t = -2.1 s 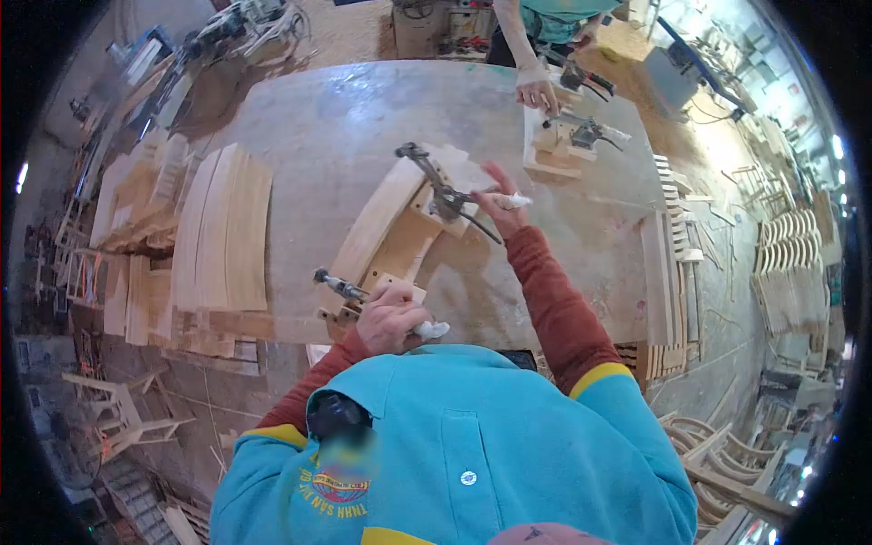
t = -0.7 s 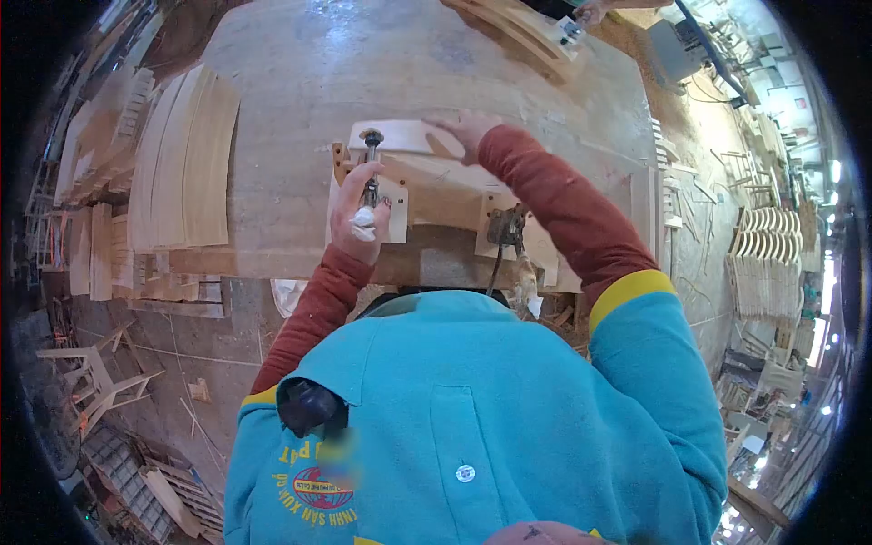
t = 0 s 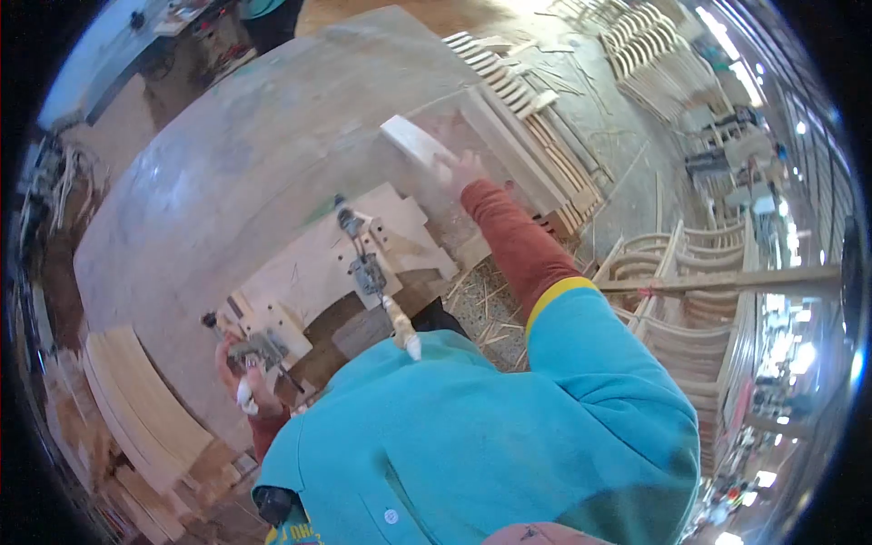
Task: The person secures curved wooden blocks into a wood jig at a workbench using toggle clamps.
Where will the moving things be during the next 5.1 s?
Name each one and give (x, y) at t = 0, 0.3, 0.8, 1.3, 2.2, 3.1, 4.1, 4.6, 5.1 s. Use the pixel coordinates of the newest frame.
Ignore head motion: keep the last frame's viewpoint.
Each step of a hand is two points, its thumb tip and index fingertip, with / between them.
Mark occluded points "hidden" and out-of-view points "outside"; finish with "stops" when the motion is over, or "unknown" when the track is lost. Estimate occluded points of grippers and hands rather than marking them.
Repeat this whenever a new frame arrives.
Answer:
wooden jig with two white-wrapped toggle clamps: (324, 277) (324, 277) (324, 277) (324, 277) (324, 277) (324, 277) (296, 299) (296, 297) (277, 264)
curved wooden block: (433, 161) (444, 184) stops
curved wooden block: (507, 150) (507, 150) (489, 152) (290, 157) (293, 252) (299, 248) (261, 269) (268, 269) (247, 236)
left hand: (248, 362)/(224, 341) (262, 378)/(220, 338) (170, 366)/(146, 325) (264, 96)/(280, 94) (280, 247)/(289, 238) (275, 257)/(284, 241) (269, 390)/(266, 371) (294, 365)/(265, 356) (286, 337)/(262, 333)
right hand: (439, 177)/(437, 154) (491, 166)/(501, 148) (497, 163)/(507, 159) (308, 169)/(306, 127) (378, 329)/(377, 307) (373, 316)/(381, 275) (375, 307)/(373, 289) (361, 305)/(364, 287) (331, 250)/(331, 216)

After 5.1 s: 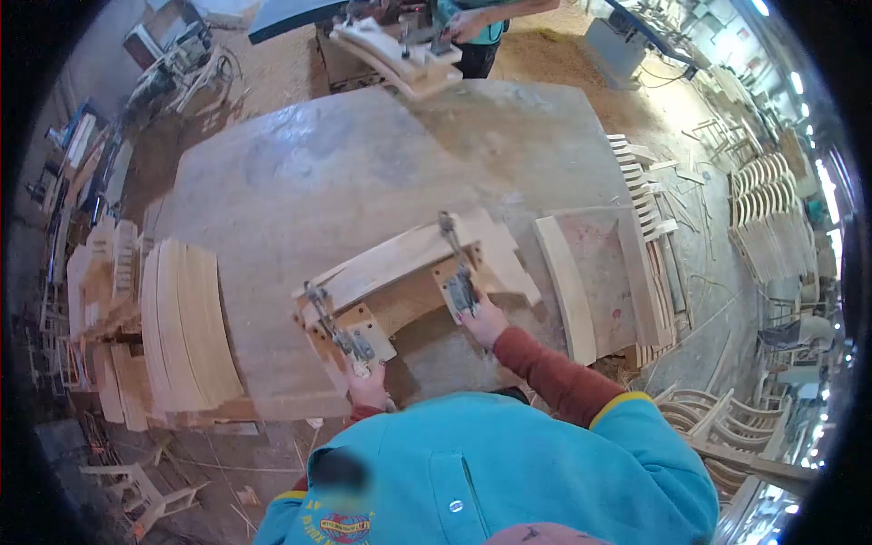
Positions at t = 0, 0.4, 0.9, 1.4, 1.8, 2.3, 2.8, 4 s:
wooden jig with two white-wrapped toggle clamps: (406, 297) (427, 237) (516, 162) (554, 151) (554, 151) (554, 151) (554, 151) hidden
wooden jig with red-and-black clamp handle: (402, 57) (402, 57) (402, 57) (402, 57) (339, 210) (368, 346) (446, 347) (456, 323)
curved wooden block: (392, 259) (388, 220) (498, 131) (542, 119) (542, 119) (542, 119) (542, 119) hidden
curved wooden block: (375, 59) (375, 59) (375, 59) (375, 59) (299, 221) (340, 319) (445, 306) (444, 291)
left hand: (381, 362)/(358, 345) (446, 305)/(428, 303) (508, 214)/(489, 199) (412, 193)/(400, 174) (406, 224)/(398, 227) (352, 407)/(326, 398) (398, 394)/(378, 363) (388, 332)/(369, 318)
right hand: (462, 312)/(473, 281) (473, 208)/(465, 186) (567, 154)/(564, 146) (612, 192)/(621, 165) (577, 268)/(585, 231) (434, 303)/(439, 276) (517, 364)/(518, 345) (403, 373)/(409, 355)

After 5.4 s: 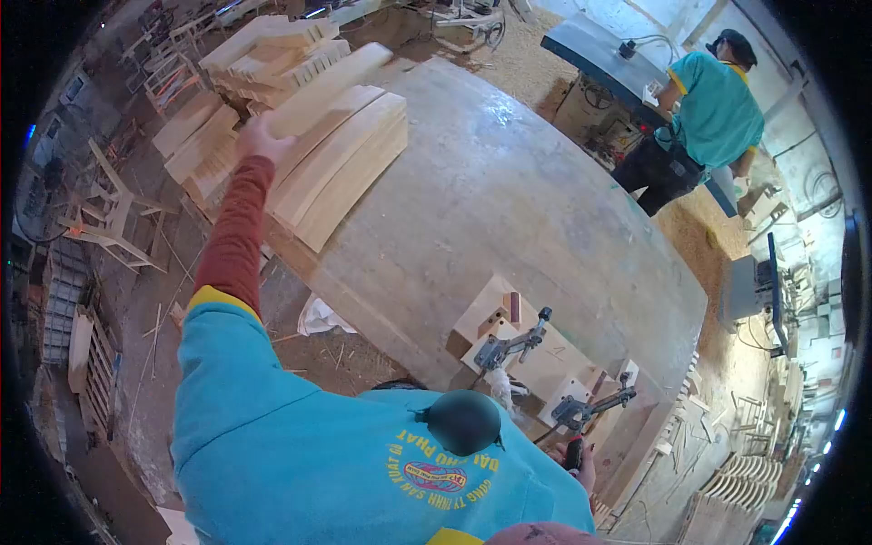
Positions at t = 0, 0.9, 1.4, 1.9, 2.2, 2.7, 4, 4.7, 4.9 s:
curved wooden block: (613, 406) (613, 406) (612, 411) (691, 356) (657, 282) (584, 330) (586, 358) (585, 349) (585, 349)
curved wooden block: (320, 93) (318, 119) (380, 141) stops
left hand: (295, 138)/(277, 116) (266, 147)/(267, 132) (359, 140)/(357, 123) (647, 368)/(652, 334) (654, 290)/(659, 271) (577, 303)/(580, 302) (571, 335)/(576, 338) (539, 291)/(540, 284) (516, 355)/(511, 363)
right hand: (584, 449)/(576, 439) (609, 438)/(602, 435) (580, 446)/(609, 446) (640, 415)/(674, 418) (603, 448)/(639, 436) (586, 456)/(594, 450) (553, 444)/(577, 443) (547, 425)/(544, 424) (550, 422)/(550, 422)

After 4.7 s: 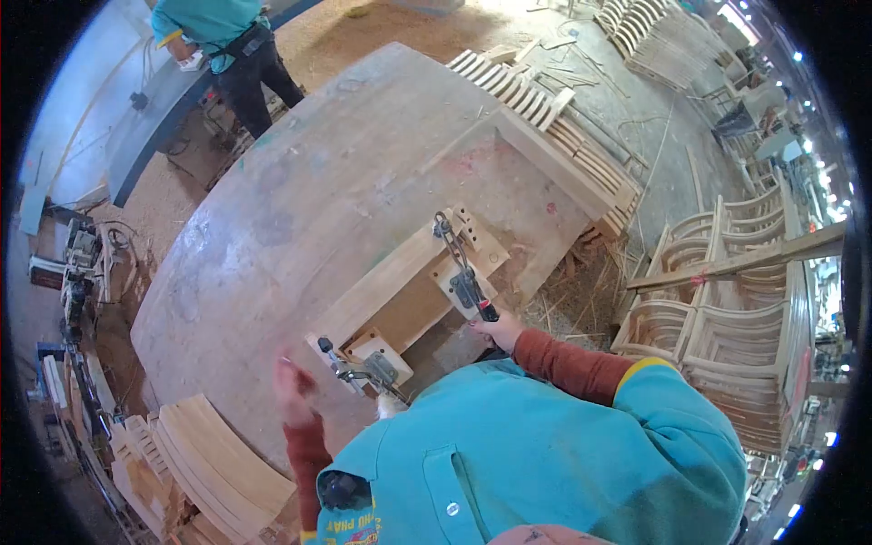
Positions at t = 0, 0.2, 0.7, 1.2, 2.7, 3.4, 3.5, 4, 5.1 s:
wooden jig with red-and-black clamp handle: (411, 309) (409, 308) (406, 309) (400, 304) (422, 88) stops
curved wooden block: (381, 283) (380, 286) (380, 282) (373, 279) (411, 59) stops
curved wooden block: (552, 161) (552, 161) (552, 161) (552, 161) (552, 161) (544, 147) (537, 152) (501, 186) (542, 187)
left hand: (301, 360)/(300, 343) (365, 395)/(382, 383) (398, 399)/(361, 384) (397, 377)/(372, 373) (431, 94)/(409, 99) (424, 350)/(386, 347) (416, 357)/(379, 357) unknown
right hand: (472, 324)/(473, 320) (469, 323)/(471, 316) (468, 321)/(473, 321) (463, 318)/(472, 318) (473, 61)/(472, 44) (566, 177)/(568, 155) (562, 180)/(561, 159) (537, 205)/(530, 180) (563, 201)/(554, 186)

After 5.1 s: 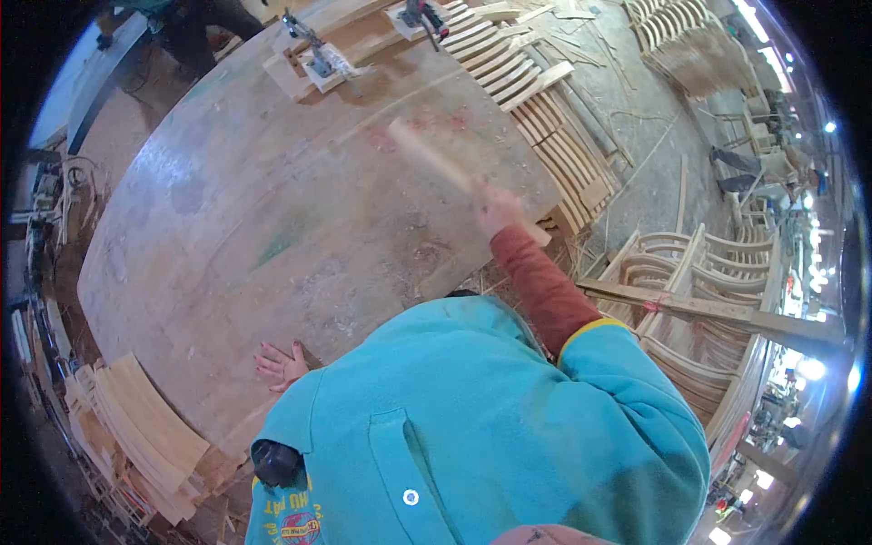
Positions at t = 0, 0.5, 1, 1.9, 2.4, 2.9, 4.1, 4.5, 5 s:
wooden jig with two white-wrapped toggle clamps: hidden hidden hidden hidden hidden hidden (134, 169) (134, 169) (157, 247)
curved wooden block: hidden hidden hidden hidden hidden hidden (117, 196) (117, 196) (132, 267)
curved wooden block: (463, 180) (455, 198) (564, 161) (480, 156) (472, 185) (446, 131) (469, 180) stops
right hand: (484, 202)/(478, 182) (484, 218)/(482, 193) (566, 195)/(577, 176) (498, 186)/(503, 156) (487, 182)/(490, 174) (430, 143)/(438, 132) (378, 281)/(372, 268) (365, 305)/(360, 291) (289, 283)/(282, 271)

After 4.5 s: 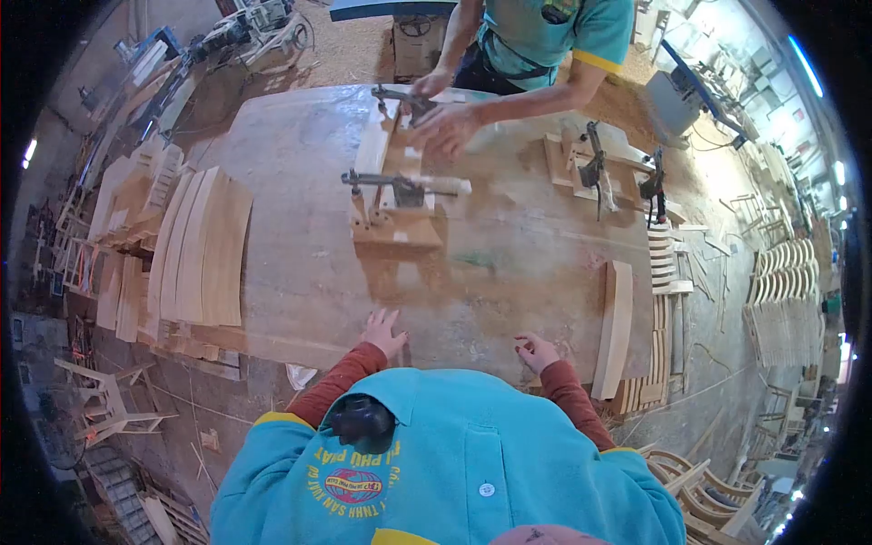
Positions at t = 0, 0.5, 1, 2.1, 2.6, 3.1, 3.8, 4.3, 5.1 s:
wooden jig with two white-wrapped toggle clamps: (403, 170) (399, 163) (397, 167) (462, 295) (467, 301) (468, 299) (439, 292) (427, 286) (379, 305)
curved wooden block: (372, 154) (368, 151) (372, 158) (475, 260) (478, 259) (482, 260) (476, 259) (476, 259) (475, 250)
left hand: (407, 337)/(396, 310) (419, 209)/(425, 195) (447, 193)/(437, 201) (414, 348)/(404, 304) (413, 346)/(405, 309) (413, 350)/(405, 311) (411, 331)/(397, 295) (404, 278)/(383, 260) (427, 247)/(437, 227)
right hand: (516, 350)/(517, 338) (503, 293)/(500, 282) (469, 164)/(469, 143) (526, 352)/(542, 314) (527, 348)/(557, 327) (522, 344)/(547, 323) (539, 327)/(557, 290) (405, 312)/(415, 305) (456, 360)/(467, 323)

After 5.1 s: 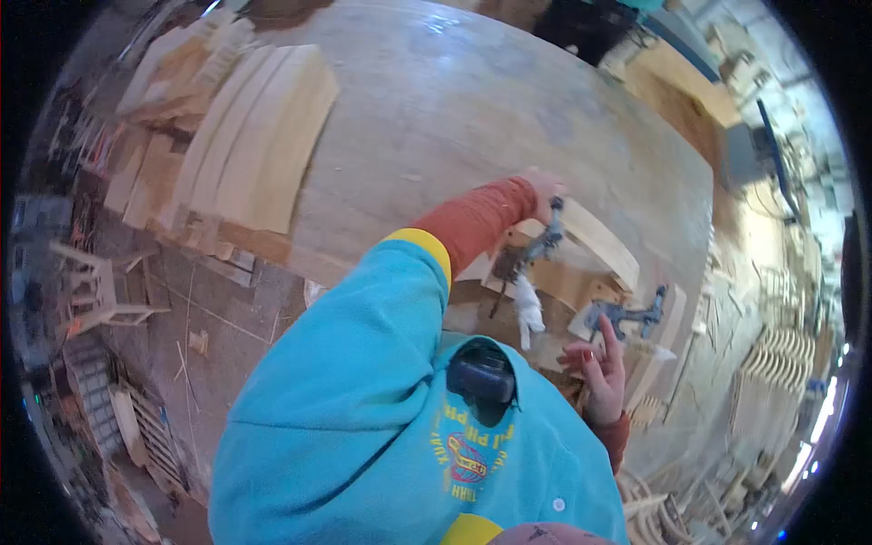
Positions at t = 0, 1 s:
curved wooden block: (589, 234) (430, 152)
left hand: (548, 214)/(562, 198) (309, 208)/(290, 161)
right hand: (588, 353)/(601, 316) (603, 220)/(635, 161)

